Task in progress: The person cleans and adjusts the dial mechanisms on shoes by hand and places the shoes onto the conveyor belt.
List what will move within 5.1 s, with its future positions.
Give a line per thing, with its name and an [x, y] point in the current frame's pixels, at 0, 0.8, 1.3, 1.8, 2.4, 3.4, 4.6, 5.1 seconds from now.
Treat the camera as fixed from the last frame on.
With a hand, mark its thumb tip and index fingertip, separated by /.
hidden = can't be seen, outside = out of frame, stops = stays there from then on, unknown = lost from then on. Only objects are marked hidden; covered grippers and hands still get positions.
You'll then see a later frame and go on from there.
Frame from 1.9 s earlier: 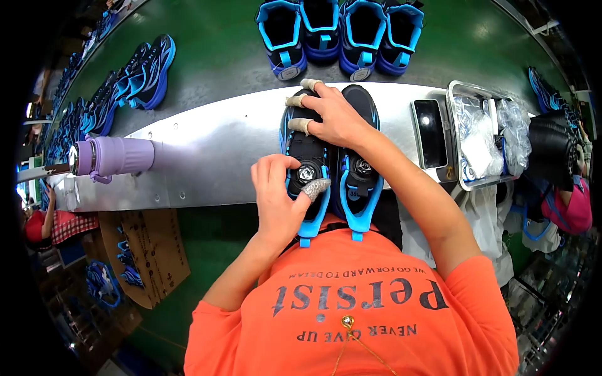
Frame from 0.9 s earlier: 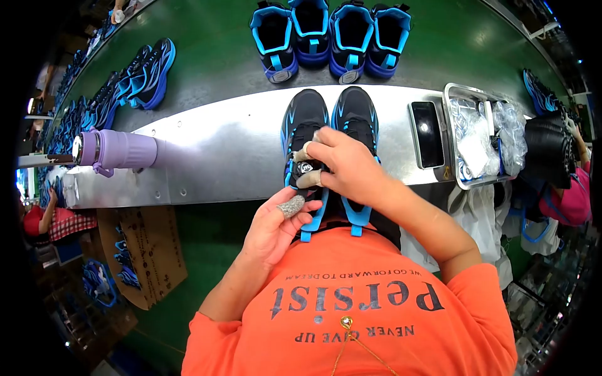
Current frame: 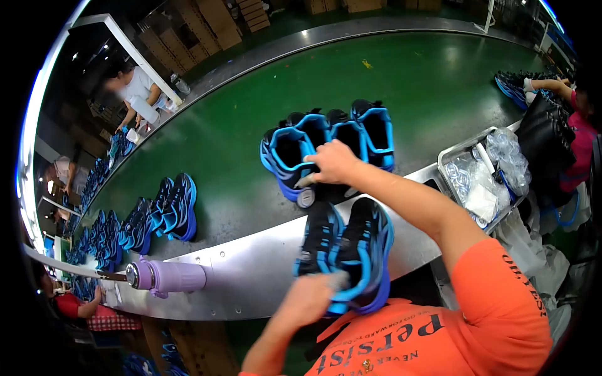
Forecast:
black and blue dial sneaker (left foot): [318, 249] [198, 200] stops
black and blue dial sneaker (right foot): [364, 254] [230, 196] stops
black and blue dial sneaker (left foot): [290, 162] [339, 227] [341, 264] stops
black and blue dial sneaker (right foot): [315, 141] [371, 198] [381, 244] [384, 254] [385, 255] [389, 256] stops
left hand: [340, 283]/[342, 279] [337, 242]/[317, 203] [349, 290]/[360, 271] [347, 297]/[363, 282] [349, 295]/[365, 280] [374, 294]/[357, 263] [352, 286]/[355, 270] [353, 283]/[355, 272]
right hand: [305, 186]/[309, 163] [366, 279]/[365, 250] [381, 258]/[368, 247] [396, 270]/[382, 262] [399, 271]/[388, 274] [387, 279]/[378, 269] [389, 286]/[375, 266] [395, 284]/[390, 272]

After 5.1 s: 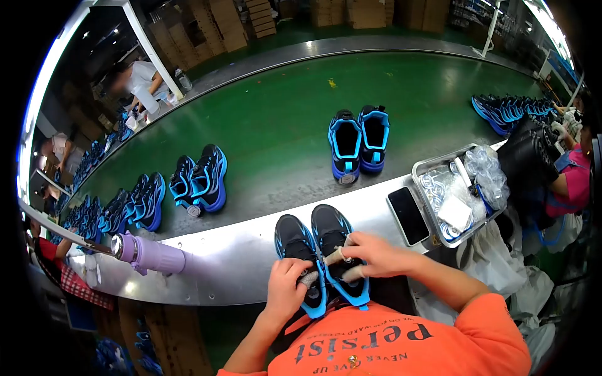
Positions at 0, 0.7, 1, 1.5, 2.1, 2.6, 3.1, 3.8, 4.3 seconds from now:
left hand: [306, 277]/[308, 266] [305, 279]/[306, 267] [301, 279]/[304, 263] [304, 278]/[303, 263] [345, 281]/[351, 274] [347, 277]/[353, 271] [353, 277]/[359, 272] stops
right hand: [344, 279]/[340, 267] [342, 280]/[334, 272] [336, 281]/[332, 265] [334, 274]/[332, 258] [345, 266]/[335, 254] [344, 264]/[338, 255] [351, 267]/[342, 254] [353, 263]/[349, 252] [357, 259]/[348, 247]

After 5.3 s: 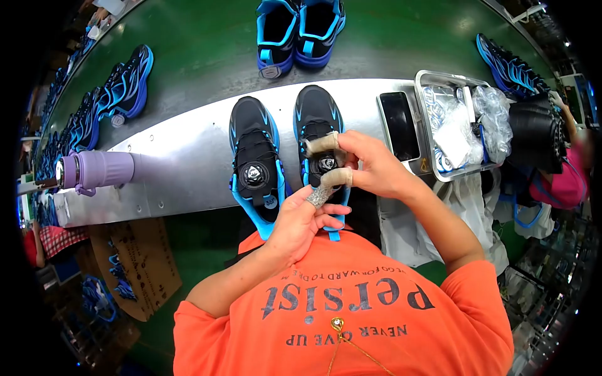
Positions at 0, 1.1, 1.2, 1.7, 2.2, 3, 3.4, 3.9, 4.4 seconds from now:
left hand: [323, 190]/[335, 187] [263, 181]/[261, 151] [263, 184]/[266, 159] [262, 179]/[263, 154] [261, 184]/[270, 159] [261, 181]/[254, 161] [273, 182]/[270, 163] [259, 176]/[251, 166] [260, 180]/[258, 164]
right hand: [327, 178]/[321, 158] [247, 126]/[249, 96] [248, 124]/[249, 93] [253, 121]/[252, 92] [256, 120]/[254, 91] [254, 121]/[254, 93] [263, 118]/[258, 92] [273, 186]/[257, 140] [281, 184]/[262, 140]

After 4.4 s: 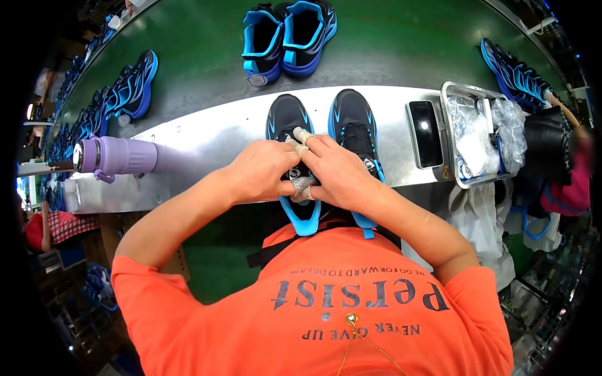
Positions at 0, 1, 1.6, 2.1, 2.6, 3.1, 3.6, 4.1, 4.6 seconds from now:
black and blue dial sneaker (left foot): [293, 164] [294, 165] [346, 65] [352, 3] stops
black and blue dial sneaker (right foot): [357, 155] [357, 155] [405, 76] outside [418, 31] [387, 13] stops
black and blue dial sneaker (left foot): [263, 44] [263, 44] [263, 44] [263, 44] [263, 44] [234, 42] [285, 118] [298, 148] [298, 156]
black and blue dial sneaker (right foot): [308, 38] [308, 38] [308, 38] [308, 38] [308, 38] [285, 7] [339, 101] [364, 148] [361, 151]
left hand: [290, 183]/[288, 166] [285, 202]/[294, 199] [338, 86]/[315, 52] unknown
right hand: [311, 188]/[294, 142] [300, 182]/[288, 163] [423, 61]/[411, 65] [368, 83]/[369, 71] [415, 47]/[440, 43] [270, 61]/[255, 37] [341, 177]/[319, 147] [343, 155]/[329, 124] [345, 181]/[339, 167]

